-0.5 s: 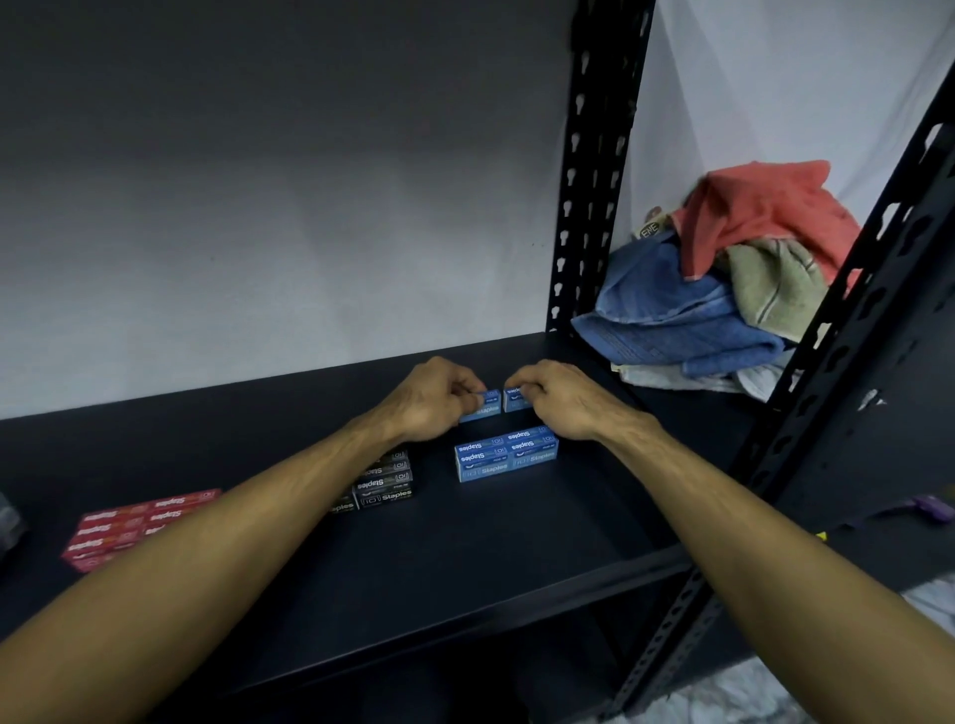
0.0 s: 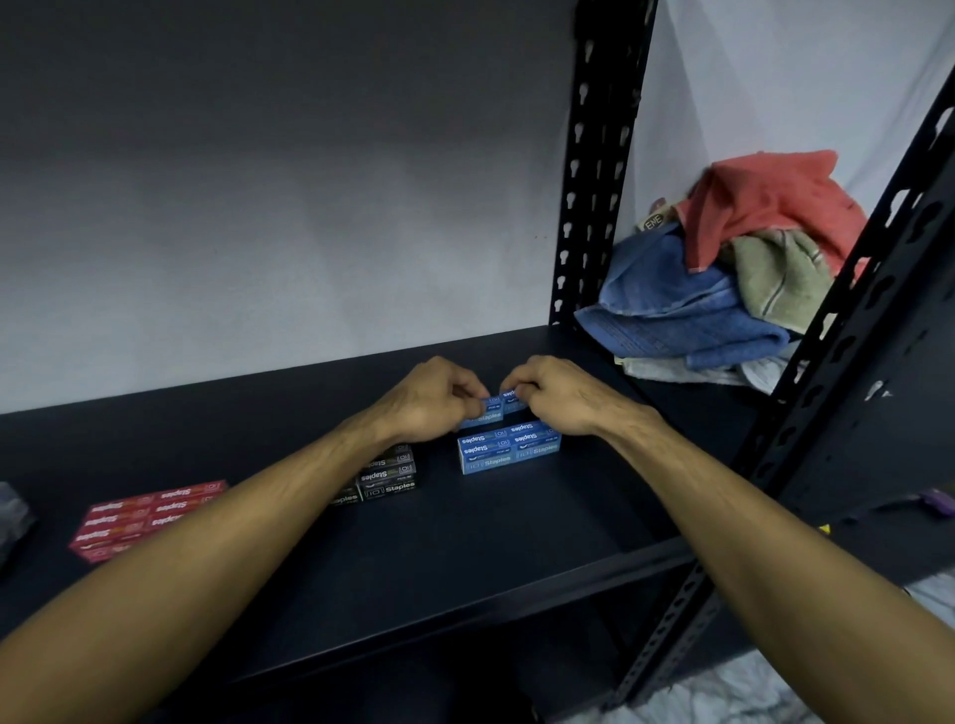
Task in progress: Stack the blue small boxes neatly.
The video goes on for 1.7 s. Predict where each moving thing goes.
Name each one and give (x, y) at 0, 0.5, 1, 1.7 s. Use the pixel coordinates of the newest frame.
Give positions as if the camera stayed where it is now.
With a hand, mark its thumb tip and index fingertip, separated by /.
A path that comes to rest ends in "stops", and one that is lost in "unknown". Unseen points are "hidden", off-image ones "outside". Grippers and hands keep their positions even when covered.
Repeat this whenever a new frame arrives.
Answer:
small blue staples box: (483, 411) (475, 426) stops
small blue staples box: (516, 403) (515, 419) stops
left hand: (479, 406)/(490, 405) (464, 417)/(481, 419) (472, 418)/(488, 427) (498, 456)/(496, 423)
right hand: (518, 382)/(499, 392) (515, 402)/(494, 420) (519, 410)/(498, 427) (525, 456)/(497, 418)

